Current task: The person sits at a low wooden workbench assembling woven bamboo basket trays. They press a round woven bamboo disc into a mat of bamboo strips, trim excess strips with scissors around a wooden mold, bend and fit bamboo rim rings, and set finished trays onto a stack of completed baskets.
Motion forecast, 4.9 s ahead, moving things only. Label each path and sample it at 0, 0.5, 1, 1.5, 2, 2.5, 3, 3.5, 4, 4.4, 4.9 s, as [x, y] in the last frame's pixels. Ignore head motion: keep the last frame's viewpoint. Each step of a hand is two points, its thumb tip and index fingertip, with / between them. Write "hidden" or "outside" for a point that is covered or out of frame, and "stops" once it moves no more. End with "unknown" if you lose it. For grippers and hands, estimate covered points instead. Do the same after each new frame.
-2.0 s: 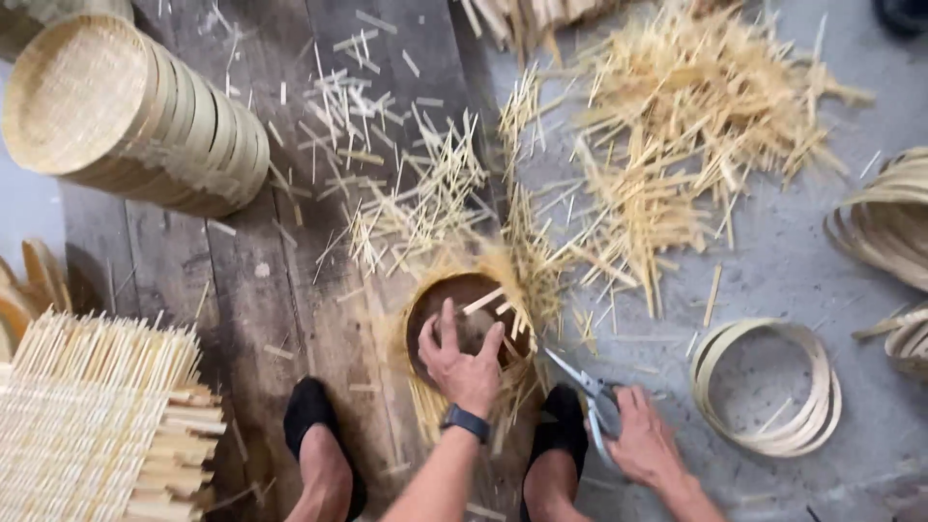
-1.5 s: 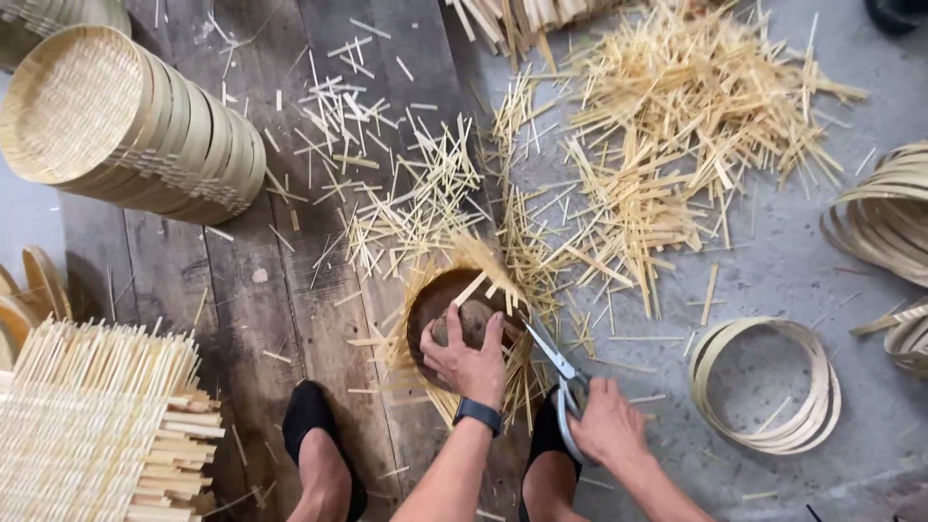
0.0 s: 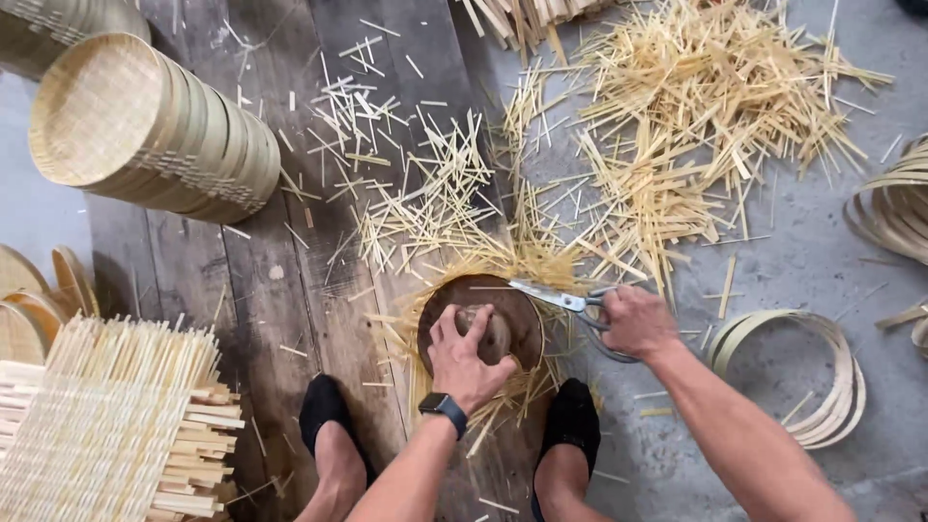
large metal scissors: [576, 304] [571, 300] [569, 297] [538, 292] [541, 293] [544, 298] [570, 306] [575, 292] [573, 302] [628, 276] [629, 273]
round wooden mold with knob: [480, 329] [476, 327] [478, 328] [476, 330] [470, 337] [469, 342] [473, 341] [472, 337] [477, 345] [481, 348] [483, 359]
round woven bamboo tray: [480, 331] [474, 330] [476, 331] [473, 331] [471, 337] [470, 342] [474, 341] [473, 338] [478, 345] [481, 348] [488, 356]
left hand: [508, 359]/[485, 305] [514, 343]/[444, 296] [497, 358]/[476, 290] [494, 369]/[464, 293] [473, 380]/[489, 311] [495, 371]/[488, 311] [495, 376]/[483, 305] [496, 372]/[489, 310] [492, 382]/[499, 325] [469, 321]/[436, 314] [510, 297]/[499, 292]
right hand: [602, 314]/[611, 310] [599, 314]/[605, 304] [577, 315]/[599, 304] [570, 309]/[587, 296] [576, 302]/[587, 300] [576, 325]/[587, 302] [584, 310]/[590, 301] [573, 306]/[589, 306] [588, 311]/[594, 313] [624, 331]/[664, 301] [543, 341]/[549, 334]

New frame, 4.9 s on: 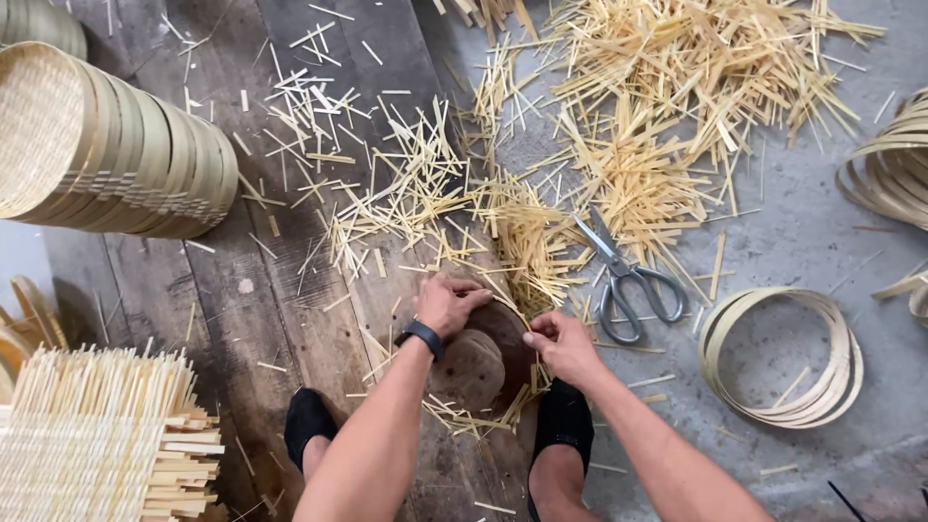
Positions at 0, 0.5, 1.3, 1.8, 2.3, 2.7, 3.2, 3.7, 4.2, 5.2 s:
round wooden mold with knob: [471, 361] [471, 361] [466, 331] [468, 335] [475, 367] [580, 313] [612, 310] [613, 310] [616, 319] [618, 310]
round woven bamboo tray: [473, 355] [466, 356] [470, 337] [472, 340] [465, 349] [433, 343] [484, 350] [462, 335] [183, 145] [34, 141]
left hand: [488, 294]/[477, 288] [444, 285]/[435, 281] [408, 362]/[424, 361] [434, 386]/[426, 368] [426, 338]/[428, 318] [359, 322]/[374, 333] [525, 405]/[497, 358] [514, 385]/[510, 354] [214, 246]/[228, 228] [68, 192]/[86, 175]
right hand: [527, 333]/[533, 324] [526, 339]/[531, 334] [527, 366]/[519, 371] [525, 356]/[521, 367] [471, 405]/[498, 331] [611, 340]/[588, 286] [595, 320]/[641, 275] [596, 320]/[642, 275] [606, 322]/[652, 278] [624, 323]/[661, 291]

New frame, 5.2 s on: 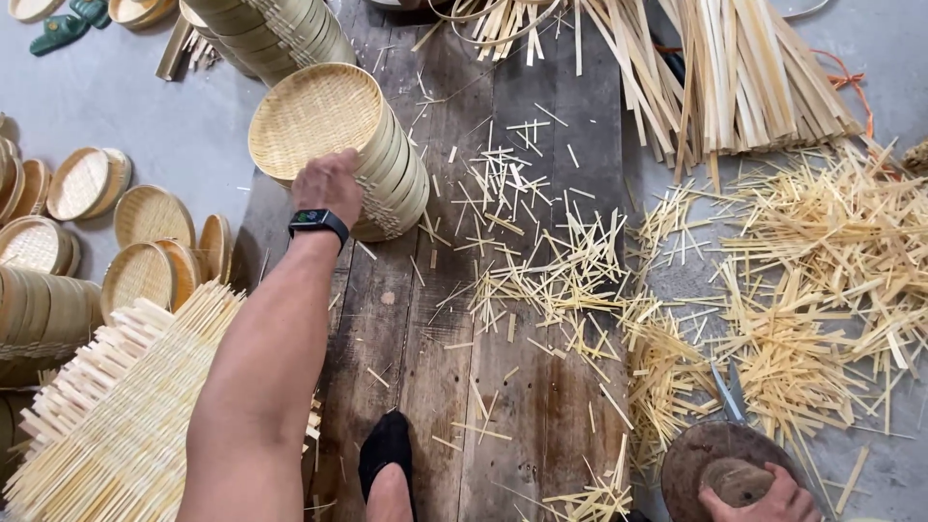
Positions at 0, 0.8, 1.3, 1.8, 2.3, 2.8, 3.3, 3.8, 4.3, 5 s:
round wooden mold with knob: [729, 480] [608, 444] [540, 414] [534, 422] [534, 420] [550, 435] hidden hidden hidden hidden
woven bamboo strip mat: [138, 421] [138, 421] [141, 443] [136, 450] [157, 443] [368, 474] [561, 444] [575, 421] [589, 428] [591, 418]
woven bamboo strip mat: hidden hidden hidden hidden hidden [226, 433] [304, 409] stops
left hand: [338, 171]/[353, 164] [538, 406]/[548, 410] [258, 399]/[287, 382] [267, 440]/[270, 433] [277, 412]/[294, 399] [467, 470]/[481, 482] [549, 496]/[557, 448] [538, 485]/[563, 415] [544, 500]/[572, 423] [548, 488]/[579, 414]
right hand: [712, 493]/[770, 481] [694, 440]/[660, 417] [592, 448]/[582, 461] [584, 465]/[580, 478] [582, 471]/[579, 477] [648, 458]/[624, 465] [647, 445]/[624, 458] [730, 465]/[710, 468] outside outside

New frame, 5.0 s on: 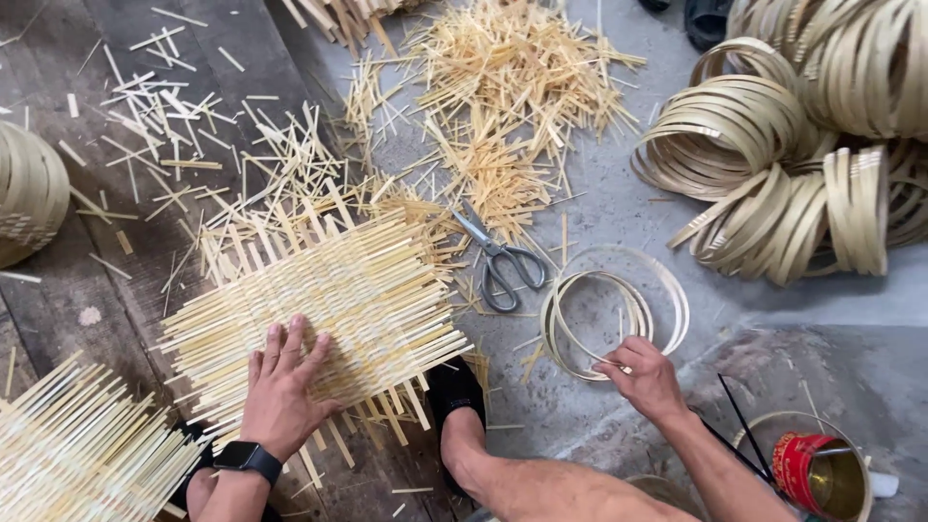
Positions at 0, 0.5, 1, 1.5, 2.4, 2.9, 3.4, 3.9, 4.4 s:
woven bamboo strip mat: [319, 326] [322, 328] [312, 337] [308, 340] [269, 379] stops
bamboo rim ring: hidden [600, 323] [606, 331] [558, 346] [297, 322] [338, 378] [269, 355] [343, 403] [326, 352]
thin bamboo rim ring: [622, 304] [568, 329] stops
left hand: [339, 408]/[329, 332] [342, 407]/[333, 331] [338, 414]/[324, 339] [357, 353]/[323, 311] [150, 384]/[198, 371] [198, 357]/[209, 389] [127, 389]/[148, 416] [225, 364]/[221, 404] [238, 399]/[220, 381]
right hand: [601, 367]/[611, 362] [642, 307]/[667, 292] [637, 290]/[635, 278] [564, 268]/[558, 252] [390, 270]/[367, 292] [384, 293]/[361, 323] [377, 340]/[372, 372] [376, 308]/[392, 345] [377, 304]/[375, 296]

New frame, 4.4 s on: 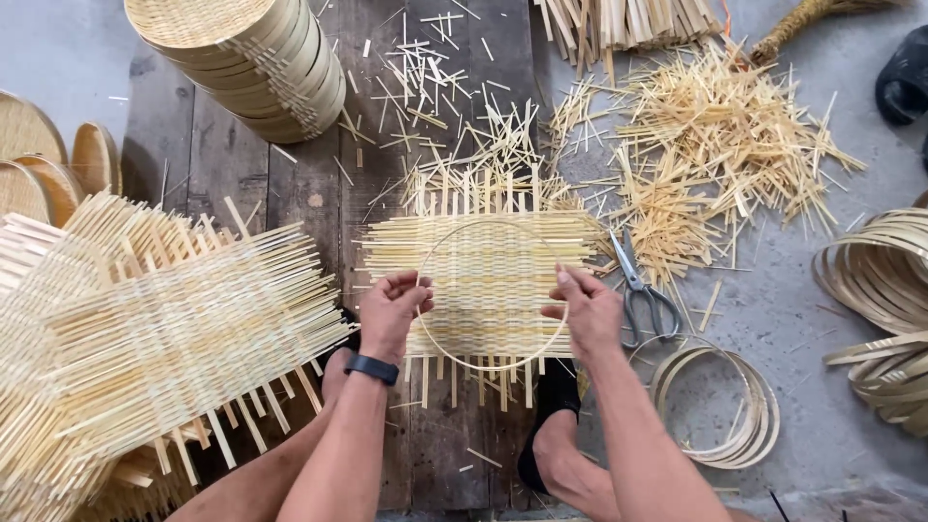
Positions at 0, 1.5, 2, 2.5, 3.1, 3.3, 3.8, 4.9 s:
woven bamboo strip mat: [481, 284] [481, 284] [481, 284] [483, 265] [479, 278] [482, 276] [480, 287] [474, 301]
bamboo rim ring: [493, 293] [480, 290] [482, 296] [490, 290] [483, 304] [482, 302] [478, 308] [473, 310]
left hand: [425, 290]/[416, 271] [418, 294]/[413, 289] [419, 292]/[412, 285] [475, 233]/[478, 228] [474, 231]/[473, 234] [473, 230]/[471, 235] [476, 233]/[473, 243] [422, 264]/[416, 279]
right hand: [559, 274]/[555, 268] [538, 278]/[546, 275] [547, 287]/[554, 284] [454, 347]/[446, 307] [490, 238]/[488, 232] [491, 237]/[488, 233] [511, 238]/[502, 242] [450, 231]/[454, 237]

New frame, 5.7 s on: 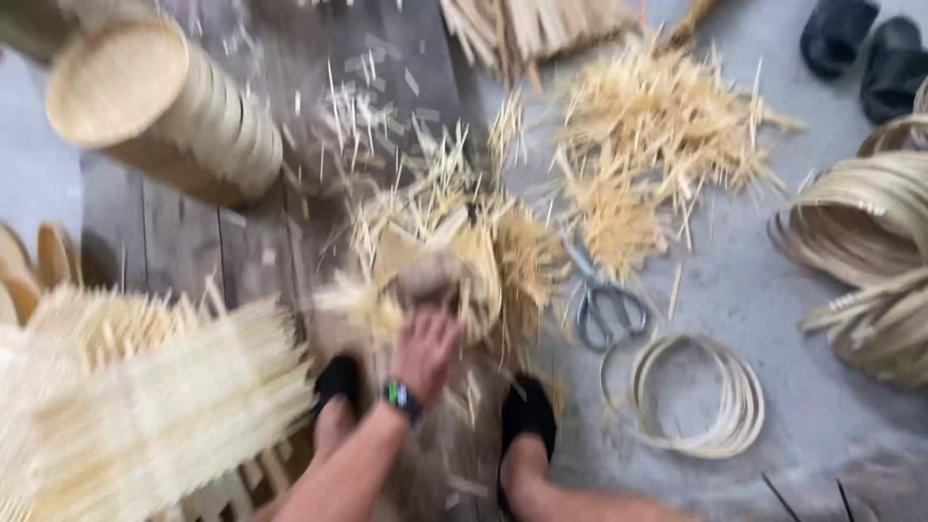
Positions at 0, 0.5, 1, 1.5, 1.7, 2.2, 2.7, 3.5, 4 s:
large metal scissors: [594, 286] [594, 286] [591, 292] [578, 332] [560, 301] [568, 294] [509, 329] [501, 308] [495, 307]
round wooden mold with knob: [432, 286] [425, 290] [444, 275] [429, 301] [420, 309] [423, 317] [431, 319] [438, 322] [433, 332]
woven bamboo strip mat: [435, 297] [425, 292] [444, 277] [429, 303] [420, 311] [423, 317] [431, 319] [439, 325] [433, 333]
left hand: [441, 349]/[458, 320] [451, 333]/[433, 289] [456, 324]/[430, 292] [449, 314]/[409, 277] [459, 322]/[415, 280] [455, 355]/[438, 294] [465, 341]/[420, 288] [453, 362]/[450, 296] [445, 383]/[457, 305]
right hand: [496, 502]/[499, 492] [525, 389]/[522, 385] [590, 332]/[610, 299] [560, 357]/[570, 350] [536, 328]/[535, 332] [542, 314]/[547, 330] [514, 352]/[536, 335] [534, 312]/[537, 305] [518, 305]/[524, 301]

